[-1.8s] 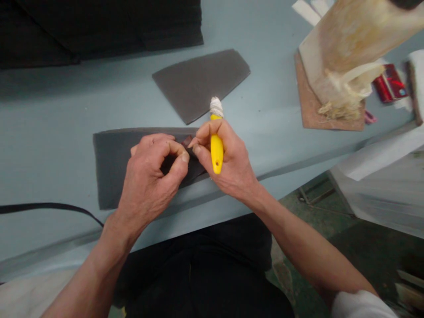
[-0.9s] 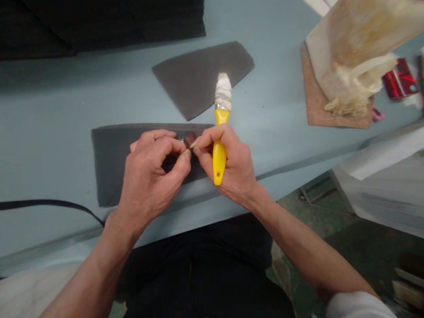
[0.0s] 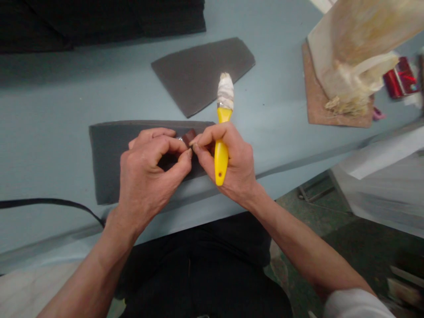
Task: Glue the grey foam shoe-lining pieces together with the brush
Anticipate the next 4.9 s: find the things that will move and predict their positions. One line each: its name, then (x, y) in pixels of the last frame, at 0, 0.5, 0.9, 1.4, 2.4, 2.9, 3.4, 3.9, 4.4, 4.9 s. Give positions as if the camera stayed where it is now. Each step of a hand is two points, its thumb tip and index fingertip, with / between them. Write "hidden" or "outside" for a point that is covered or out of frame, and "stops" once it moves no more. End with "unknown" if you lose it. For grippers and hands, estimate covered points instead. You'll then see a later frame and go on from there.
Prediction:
yellow-handled glue brush: (224, 125) (222, 123) (222, 124) (222, 125) (221, 123) (223, 124) (228, 125) (232, 124) (233, 127) (231, 131)
right hand: (197, 148)/(201, 151) (196, 154)/(193, 158) (199, 154)/(191, 159) (197, 154)/(192, 159) (199, 153)/(197, 160) (199, 153)/(200, 162) (208, 150)/(205, 156) (208, 149)/(209, 148) (209, 147)/(208, 142) (204, 150)/(204, 143)

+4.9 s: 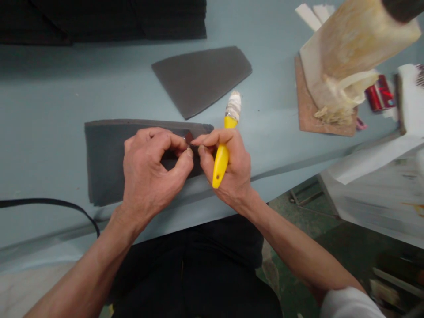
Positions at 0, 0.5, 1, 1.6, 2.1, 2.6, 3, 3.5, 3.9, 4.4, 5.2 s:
yellow-handled glue brush: (228, 134) (226, 133) (228, 131) (234, 130) (231, 132) (225, 134) (223, 135) (220, 134) (217, 136) (214, 133) (208, 133)
left hand: (182, 151)/(183, 156) (182, 152)/(181, 158) (180, 155)/(180, 160) (176, 152)/(178, 160) (180, 153)/(181, 159) (175, 154)/(175, 153) (173, 155)/(182, 153) (184, 150)/(183, 156) (179, 151)/(183, 157) (182, 153)/(186, 157) (180, 155)/(180, 166)
right hand: (201, 151)/(202, 145) (197, 154)/(200, 151) (205, 155)/(203, 152) (211, 146)/(213, 142) (196, 151)/(208, 141) (196, 147)/(199, 146) (196, 144)/(198, 144) (195, 148)/(193, 145) (192, 150)/(186, 149) (193, 152)/(186, 150) (194, 153)/(189, 155)

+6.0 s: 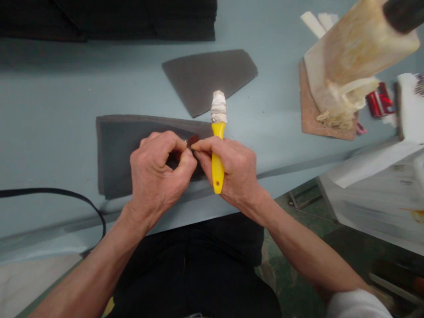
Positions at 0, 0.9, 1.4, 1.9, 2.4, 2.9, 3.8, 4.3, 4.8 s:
yellow-handled glue brush: (218, 137) (226, 141) (228, 143) (229, 143) (232, 144) stops
strip of clear tape: (187, 144) (189, 146) (188, 146) (187, 144) (186, 144) (185, 143) (179, 141) stops
left hand: (182, 151)/(182, 160) (182, 150)/(182, 159) (179, 149)/(181, 159) (178, 149)/(179, 158) (178, 148)/(179, 157) (177, 147)/(177, 155) (169, 142)/(168, 152) (163, 142)/(166, 151) (166, 145)/(167, 152)
right hand: (198, 150)/(193, 152) (202, 153)/(199, 153) (203, 154)/(203, 154) (205, 154)/(206, 154) (208, 154)/(210, 155) (211, 157)/(212, 157) (210, 152)/(215, 156) stops

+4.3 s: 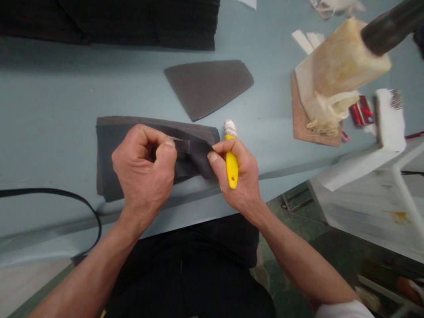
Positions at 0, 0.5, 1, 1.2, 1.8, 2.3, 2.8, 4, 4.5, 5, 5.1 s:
yellow-handled glue brush: (231, 148) (231, 148) (233, 147) (244, 140) (224, 130) (225, 133) (225, 133) (229, 137) (228, 137) (232, 135) (231, 134)
strip of clear tape: (178, 142) (179, 145) (180, 141) (181, 142) (186, 145) (191, 143) (193, 146) (187, 145) (188, 144) (193, 141) (193, 140)
left hand: (165, 145)/(167, 153) (167, 147)/(169, 154) (175, 146)/(175, 139) (175, 150)/(179, 142) (175, 152)/(189, 147) (181, 141)/(188, 144) (184, 150)/(185, 147) (182, 130)/(180, 151) (184, 140)/(179, 149) (191, 142)/(187, 143) (193, 142)/(188, 146)
right hand: (210, 154)/(214, 158) (209, 153)/(213, 156) (208, 151)/(211, 153) (202, 152)/(218, 146) (203, 142)/(206, 146) (205, 145)/(205, 148) (205, 147)/(205, 151) (205, 152)/(201, 161) (202, 151)/(202, 159) (210, 143)/(212, 151) (211, 143)/(213, 151)

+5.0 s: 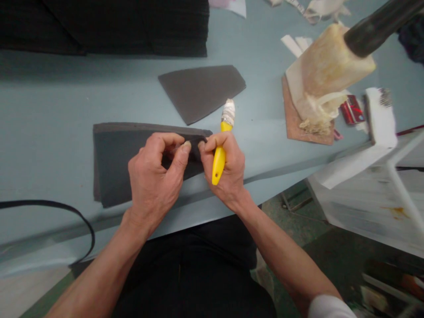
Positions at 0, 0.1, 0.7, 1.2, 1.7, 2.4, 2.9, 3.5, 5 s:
yellow-handled glue brush: (224, 138) (223, 137) (223, 136) (225, 136) (224, 136) (223, 137) (224, 136) (228, 138) (237, 141)
strip of clear tape: (187, 145) (186, 144) (185, 147) (180, 147) (175, 150) (166, 151) (154, 145) (137, 137) (163, 150)
left hand: (185, 146)/(181, 146) (187, 145)/(182, 149) (180, 148)/(175, 160) (173, 146)/(170, 159) (167, 147)/(166, 160) (154, 147)/(156, 160) unknown
right hand: (204, 146)/(206, 154) (204, 146)/(206, 154) (206, 145)/(205, 150) (209, 146)/(207, 150) (209, 146)/(206, 149) (207, 146)/(205, 149) (207, 148)/(206, 150) (209, 143)/(209, 144) (218, 144)/(217, 147)

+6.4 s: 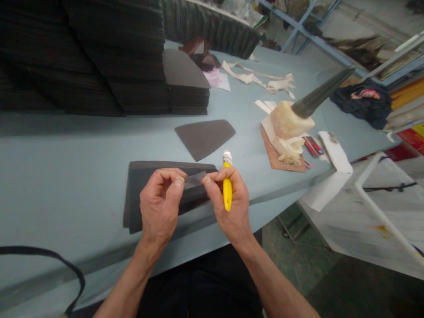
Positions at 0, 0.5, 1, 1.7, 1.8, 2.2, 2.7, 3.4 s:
yellow-handled glue brush: (227, 177) (238, 179) (232, 207) (221, 233) (220, 230) (220, 232) (213, 233) (223, 230)
strip of clear tape: (194, 180) (196, 181) (186, 218) (182, 265) (180, 268) (191, 263) (188, 267) (195, 264)
left hand: (181, 179)/(181, 183) (182, 176)/(182, 183) (180, 213)/(182, 223) (178, 272)/(188, 259) (183, 280)/(190, 262) (179, 268)/(193, 249) (183, 259)/(187, 266) (198, 269)/(191, 278)
right hand: (205, 178)/(217, 182) (209, 182)/(219, 193) (191, 229)/(192, 253) (185, 257)/(197, 256) (183, 261)/(197, 248) (190, 259)/(208, 244) (184, 266)/(197, 249) (196, 259)/(207, 246)

